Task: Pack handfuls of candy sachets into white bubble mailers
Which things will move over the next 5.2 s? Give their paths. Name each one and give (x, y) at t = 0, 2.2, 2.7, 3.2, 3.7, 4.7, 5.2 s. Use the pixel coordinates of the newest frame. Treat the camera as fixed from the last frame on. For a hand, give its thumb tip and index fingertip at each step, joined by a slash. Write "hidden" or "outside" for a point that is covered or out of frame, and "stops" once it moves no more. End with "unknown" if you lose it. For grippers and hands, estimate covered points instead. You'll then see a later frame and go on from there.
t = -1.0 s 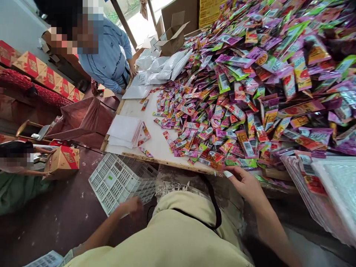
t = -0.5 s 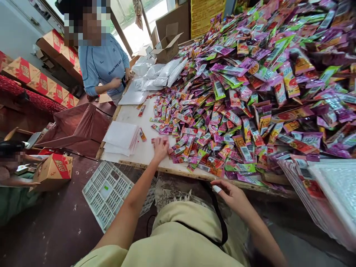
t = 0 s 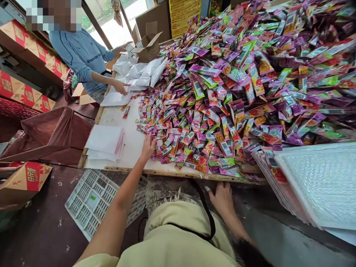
left hand: (152, 138)/(150, 133) (152, 207)/(152, 210) (148, 215)/(149, 208) unknown
right hand: (212, 189)/(217, 184) (214, 180)/(212, 179) (215, 176)/(213, 177) (217, 177)/(215, 178) (218, 179)/(216, 180) (182, 165)/(177, 161) (206, 142)/(205, 135)

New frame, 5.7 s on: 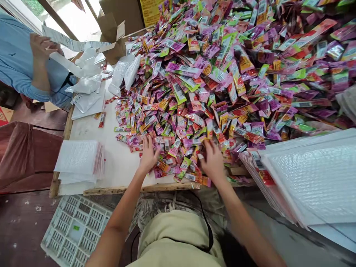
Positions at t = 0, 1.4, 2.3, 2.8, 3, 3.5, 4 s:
large scoop of candy sachets: (179, 154) (186, 113) hidden hidden hidden hidden hidden
bunch of candy sachets: hidden (176, 164) (187, 106) (198, 93) hidden hidden hidden
left hand: (159, 149)/(150, 135) (164, 140)/(149, 117) (178, 120)/(168, 106) (156, 126)/(149, 112) (173, 169)/(173, 165) (175, 168)/(174, 163) (165, 157)/(165, 153)
right hand: (199, 153)/(202, 141) (216, 126)/(219, 111) (196, 122)/(199, 108) (235, 125)/(237, 112) (213, 167)/(206, 160) (211, 167)/(205, 162) (211, 164)/(208, 153)

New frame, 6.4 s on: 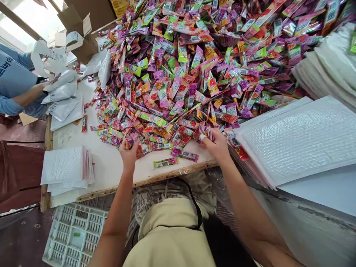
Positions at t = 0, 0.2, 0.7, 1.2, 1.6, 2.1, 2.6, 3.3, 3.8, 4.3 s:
handful of candy sachets: (130, 140) (154, 162) (145, 160) (144, 167) (134, 152) (128, 140) (129, 138) (131, 134) (121, 157) hidden
handful of candy sachets: (207, 133) (198, 145) (189, 152) (170, 157) (158, 143) (170, 142) (156, 138) (155, 117) (171, 149) (129, 112)
left hand: (138, 140)/(134, 143) (155, 162)/(155, 161) (147, 163)/(147, 161) (143, 169)/(143, 166) (135, 154)/(134, 154) (136, 137)/(132, 138) unknown
right hand: (201, 136)/(203, 136) (196, 149)/(192, 142) (185, 158)/(182, 150) (172, 160)/(168, 155) (162, 145)/(160, 142) (160, 148)/(164, 141) (157, 142)/(159, 139) (153, 125)/(155, 123) (161, 146)/(162, 139) (132, 121)/(134, 117)

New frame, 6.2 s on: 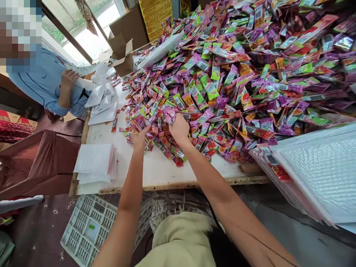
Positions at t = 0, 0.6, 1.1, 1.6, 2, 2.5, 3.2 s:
handful of candy sachets: (140, 126) (144, 166) (143, 147) (147, 132) (137, 127) (143, 140) (159, 144)
handful of candy sachets: (171, 116) (226, 144) (196, 144) (174, 144) (168, 133) (185, 132) (185, 135)
left hand: (150, 125)/(144, 124) (148, 162)/(146, 159) (154, 147)/(150, 146) (148, 135)/(150, 131) (145, 130)/(141, 126) (157, 141)/(152, 135) (174, 148)/(169, 145)
right hand: (172, 124)/(175, 118) (209, 149)/(211, 145) unknown

